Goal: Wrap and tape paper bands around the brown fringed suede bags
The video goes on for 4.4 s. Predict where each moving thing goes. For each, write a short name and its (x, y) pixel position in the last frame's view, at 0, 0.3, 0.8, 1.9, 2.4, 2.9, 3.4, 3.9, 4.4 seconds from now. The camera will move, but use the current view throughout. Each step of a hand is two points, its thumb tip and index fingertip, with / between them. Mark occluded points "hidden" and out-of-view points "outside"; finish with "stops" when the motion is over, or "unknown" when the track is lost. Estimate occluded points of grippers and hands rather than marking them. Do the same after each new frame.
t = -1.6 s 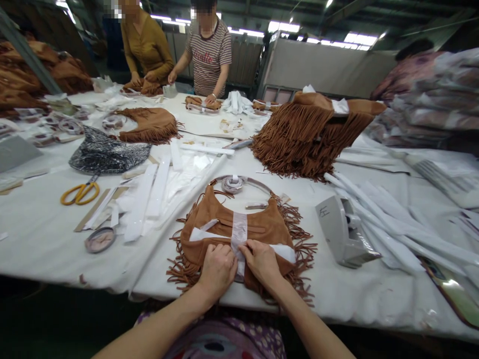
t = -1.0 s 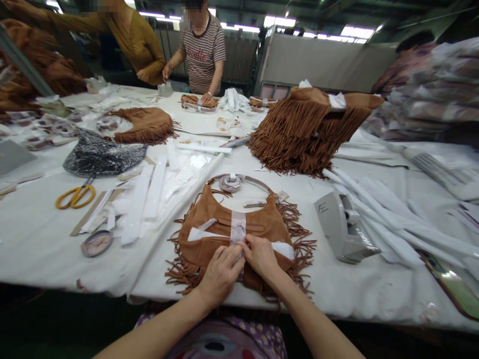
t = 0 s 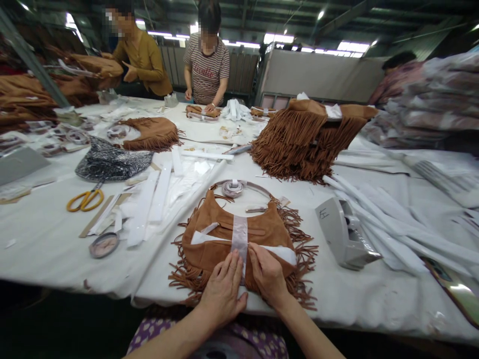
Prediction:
left hand: (244, 289)/(243, 259) (250, 296)/(242, 262) (251, 306)/(246, 263) (248, 302)/(248, 266) (242, 262)/(244, 254) (254, 310)/(245, 258) stops
right hand: (251, 252)/(245, 241) (234, 270)/(231, 247) (272, 247)/(266, 236) (392, 263)/(392, 267) (279, 211)/(283, 206) (352, 256)/(350, 265) (249, 244)/(252, 249) (239, 238)/(242, 237) (240, 238)/(239, 233)

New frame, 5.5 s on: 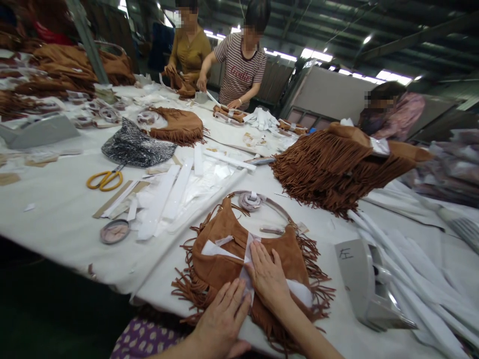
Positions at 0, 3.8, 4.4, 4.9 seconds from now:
translucent white paper band: (250, 262) (248, 273) stops
right hand: (248, 261)/(250, 244) (308, 279)/(311, 260) (293, 264)/(299, 250) (292, 262)/(298, 247)

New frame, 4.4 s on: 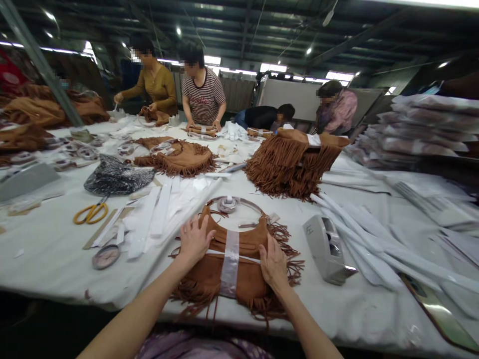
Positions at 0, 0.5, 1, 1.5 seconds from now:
left hand: (212, 231)/(206, 216) (199, 230)/(197, 220) (194, 231)/(188, 222) (196, 244)/(187, 234)

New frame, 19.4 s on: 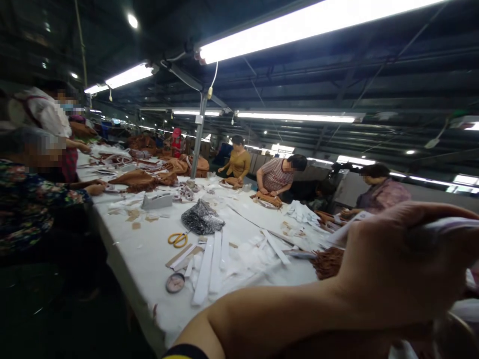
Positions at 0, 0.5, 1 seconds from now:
brown fringed suede bag: (382, 344) outside outside
left hand: outside (333, 299)/(321, 290) (256, 274)/(260, 271)

